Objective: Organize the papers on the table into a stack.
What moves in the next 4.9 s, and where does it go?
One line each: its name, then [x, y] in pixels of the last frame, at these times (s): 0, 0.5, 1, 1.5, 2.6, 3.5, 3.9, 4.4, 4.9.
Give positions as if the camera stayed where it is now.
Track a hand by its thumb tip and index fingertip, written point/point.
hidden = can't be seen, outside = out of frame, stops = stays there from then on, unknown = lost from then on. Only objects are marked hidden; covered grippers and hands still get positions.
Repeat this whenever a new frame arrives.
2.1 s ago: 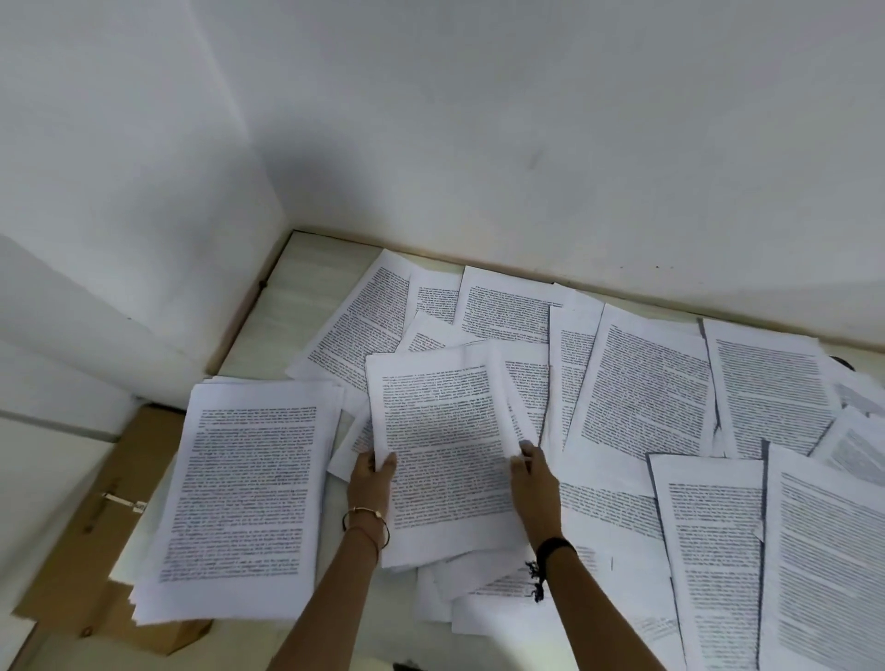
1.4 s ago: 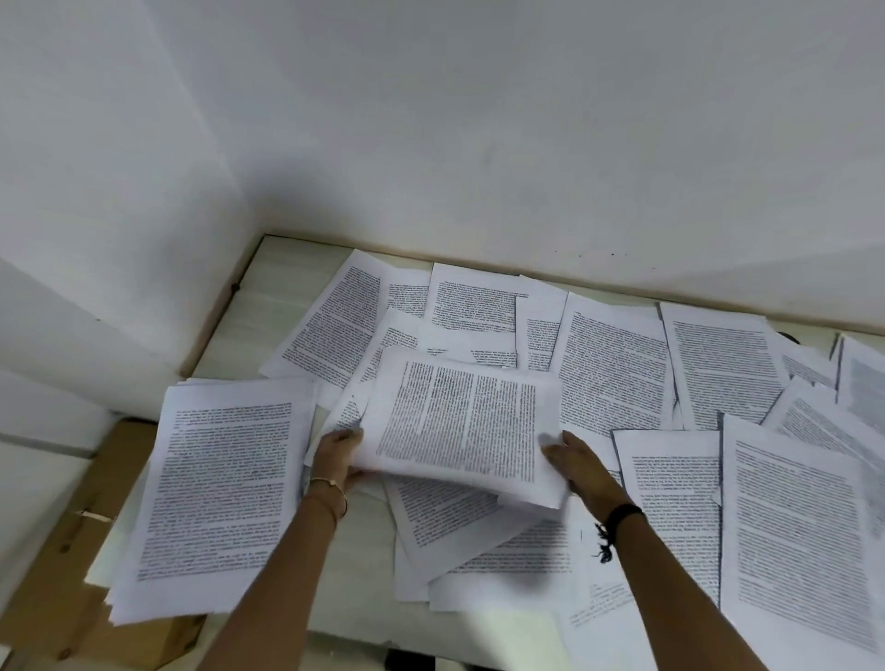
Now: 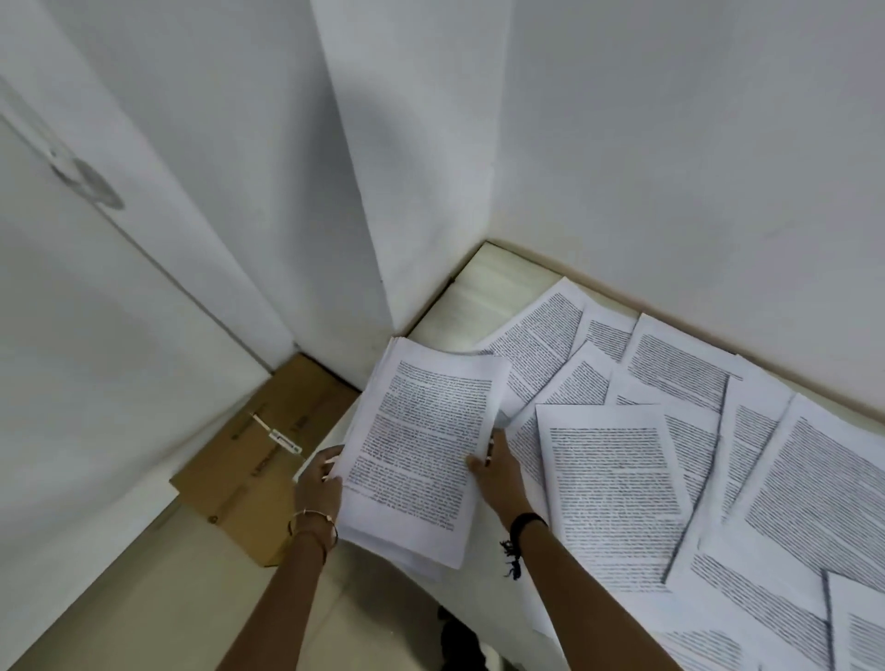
bunch of printed sheets: [615, 505] [615, 505] [617, 497] [687, 498] [649, 449] [691, 544] [701, 566] [709, 444] [660, 393]
left hand: [333, 486]/[345, 453] [368, 465]/[362, 435] [534, 493]/[537, 481] [600, 465]/[600, 465] [588, 424]/[573, 396] [611, 501]/[592, 488] [645, 539]/[628, 521] [633, 417]/[615, 393] [572, 375]/[561, 364]
right hand: [470, 458]/[481, 433] [486, 461]/[489, 449] [605, 515]/[626, 495] [687, 514]/[721, 498] [655, 463]/[685, 458] [735, 552]/[716, 555] [719, 578]/[741, 558] [704, 467]/[710, 476] [657, 435]/[704, 423]

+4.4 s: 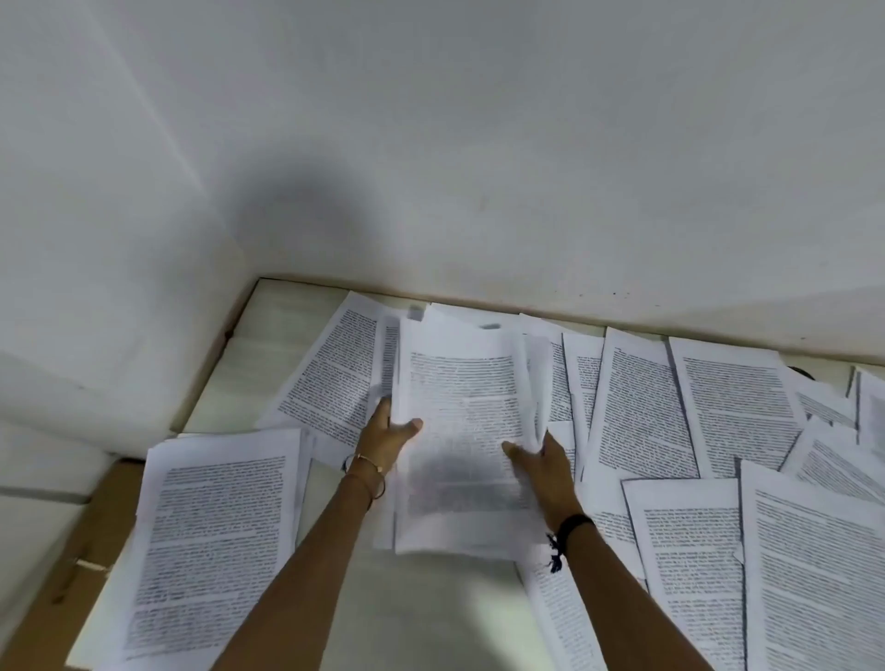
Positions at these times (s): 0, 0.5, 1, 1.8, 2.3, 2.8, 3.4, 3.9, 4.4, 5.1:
bunch of printed sheets: [466, 436] [434, 402] [401, 391] [403, 382] [476, 451] [467, 454] [445, 501] [429, 490] [425, 436] [419, 453]
left hand: [424, 422]/[410, 400] [371, 395]/[363, 384] [372, 377]/[354, 369] [384, 401]/[383, 393] [378, 423]/[378, 426] [380, 461]/[375, 427] [372, 430]/[371, 424] [386, 426]/[372, 405] [367, 445]/[367, 434] [363, 500]/[345, 477]
right hand: [498, 442]/[514, 443] [463, 423]/[501, 392] [451, 399]/[481, 379] [487, 416]/[510, 443] [555, 467]/[569, 470] [550, 492]/[553, 492] [489, 431]/[493, 428] [492, 420]/[489, 397] [482, 378]/[497, 372] [492, 485]/[496, 464]

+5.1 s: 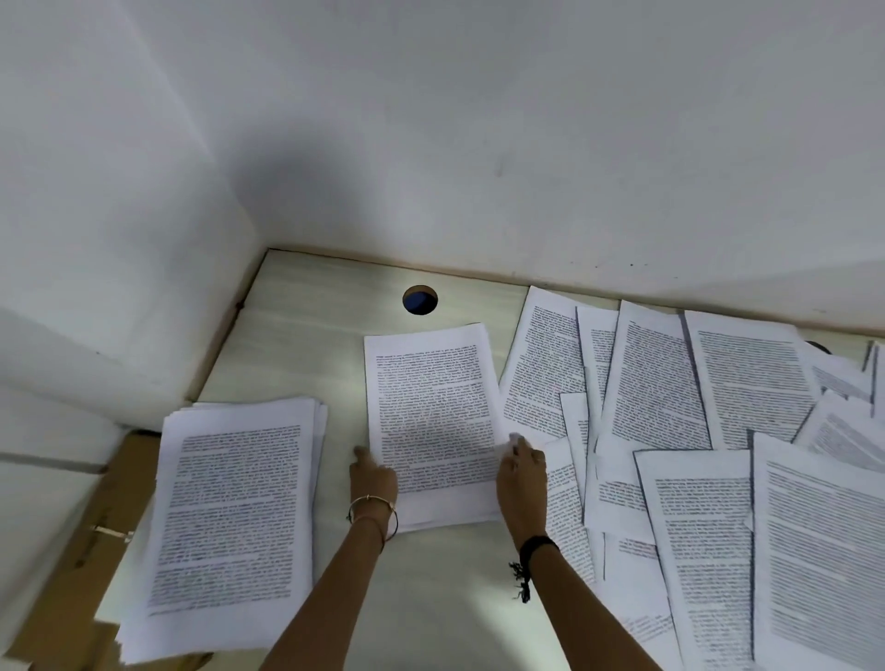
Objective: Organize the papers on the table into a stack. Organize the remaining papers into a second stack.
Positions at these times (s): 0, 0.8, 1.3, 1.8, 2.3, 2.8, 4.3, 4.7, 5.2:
thick stack of printed papers: [225, 523] [225, 523] [225, 523] [225, 523] [225, 523] [252, 519] [355, 444] stops
bunch of printed sheets: [434, 423] [510, 464] [490, 444] [424, 453] [220, 522] hidden hidden hidden hidden
bunch of printed sheets: [823, 560] [823, 560] [823, 560] [823, 560] [823, 560] [823, 560] [823, 560] [828, 574] [725, 543]
left hand: [378, 469]/[359, 447] [413, 468]/[397, 454] [421, 464]/[420, 466] [373, 505]/[350, 465] [138, 583]/[137, 539] [154, 554]/[155, 518] [546, 550]/[567, 544] [676, 583]/[678, 574] [665, 530]/[660, 509]
right hand: [506, 455]/[510, 435] [581, 463]/[596, 472] [557, 476]/[552, 467] [481, 453]/[479, 440] [286, 524]/[295, 498] [307, 524]/[316, 500] [670, 566]/[671, 537] [830, 611]/[881, 608] [795, 602]/[795, 578]

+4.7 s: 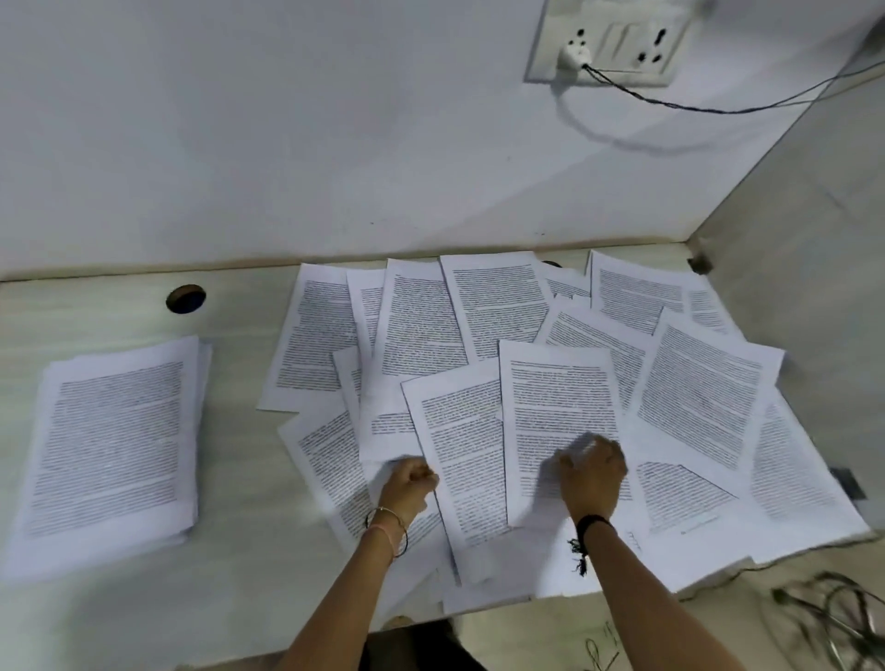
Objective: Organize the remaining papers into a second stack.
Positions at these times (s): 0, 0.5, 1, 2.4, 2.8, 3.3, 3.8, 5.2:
bunch of printed sheets: [564, 436] [482, 434] [465, 422] [414, 432] [380, 422] [281, 419] [295, 394] [331, 394]
left hand: [434, 480]/[434, 472] [419, 438]/[421, 424] [392, 426]/[393, 413] [375, 426]/[360, 429] [328, 445]/[321, 430] [232, 452]/[201, 450] [240, 411]/[227, 400] [258, 406]/[260, 402]
right hand: [561, 462]/[597, 447] [532, 464]/[535, 446] [551, 403]/[564, 421] [471, 438]/[472, 427] [496, 409]/[488, 415] [428, 392]/[424, 409] [444, 337]/[473, 333] [397, 370]/[413, 362]

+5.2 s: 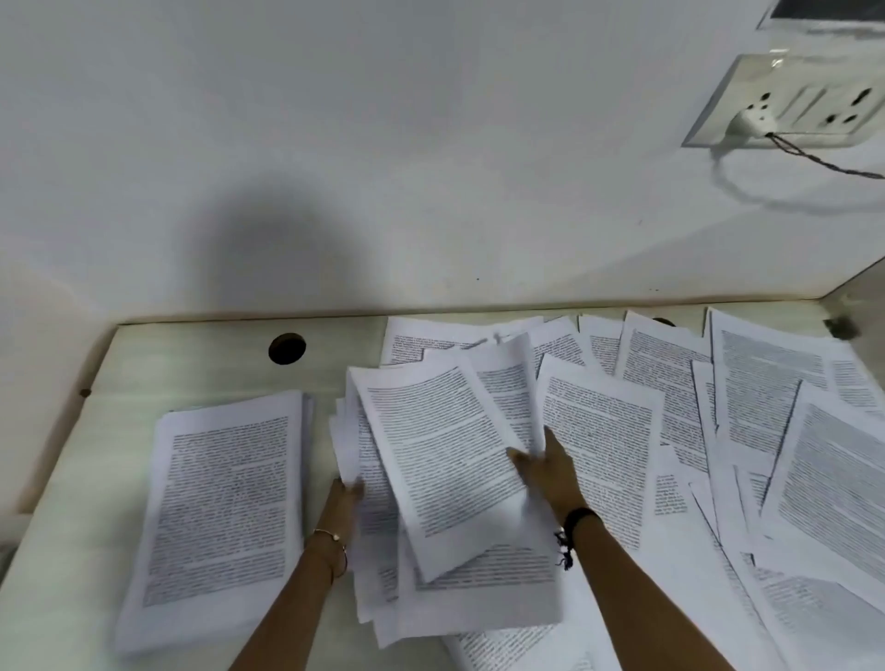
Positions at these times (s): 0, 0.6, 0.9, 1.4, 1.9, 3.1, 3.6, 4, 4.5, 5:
bunch of printed sheets: [445, 477] [412, 462] [410, 451] [407, 443] [406, 433] [478, 467] [470, 452] [447, 474] [468, 531] [462, 520]
left hand: [365, 480]/[364, 471] [340, 430]/[332, 418] [342, 425]/[331, 408] [360, 425]/[347, 406] [361, 419]/[354, 405] [398, 452]/[383, 436] [431, 488]/[423, 464] [399, 521]/[392, 502] [415, 565]/[416, 545] [409, 452]/[384, 425]
right hand: [511, 450]/[525, 439] [493, 423]/[501, 389] [481, 420]/[473, 411] [458, 394]/[447, 385] [527, 428]/[525, 432] [549, 479]/[569, 475] [486, 529]/[483, 527] [528, 508]/[531, 503] [512, 499]/[531, 470] [516, 449]/[511, 432]

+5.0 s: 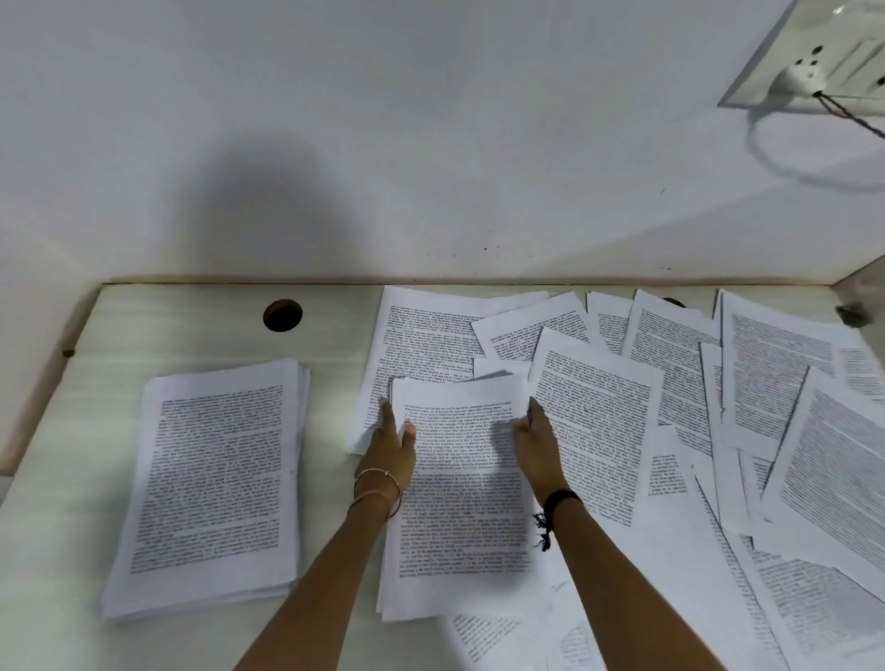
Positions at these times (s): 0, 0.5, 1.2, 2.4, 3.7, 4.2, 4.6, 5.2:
bunch of printed sheets: [462, 495] [463, 480] [460, 447] [244, 476] hidden hidden hidden hidden
bunch of printed sheets: [592, 429] [592, 429] [592, 429] [592, 429] [574, 435] [519, 483] [488, 523] [540, 551]
left hand: [409, 425]/[384, 398] [421, 412]/[407, 399] [393, 465]/[369, 448] [156, 509]/[158, 475] [403, 506]/[412, 493] [472, 478]/[455, 473] [450, 553]/[424, 544] [514, 551]/[504, 533]
right hand: [520, 426]/[515, 409] [522, 408]/[520, 393] [533, 466]/[534, 442] [321, 467]/[312, 460] [541, 479]/[564, 456] [566, 501]/[593, 437] [548, 515]/[545, 469] [600, 530]/[588, 511]

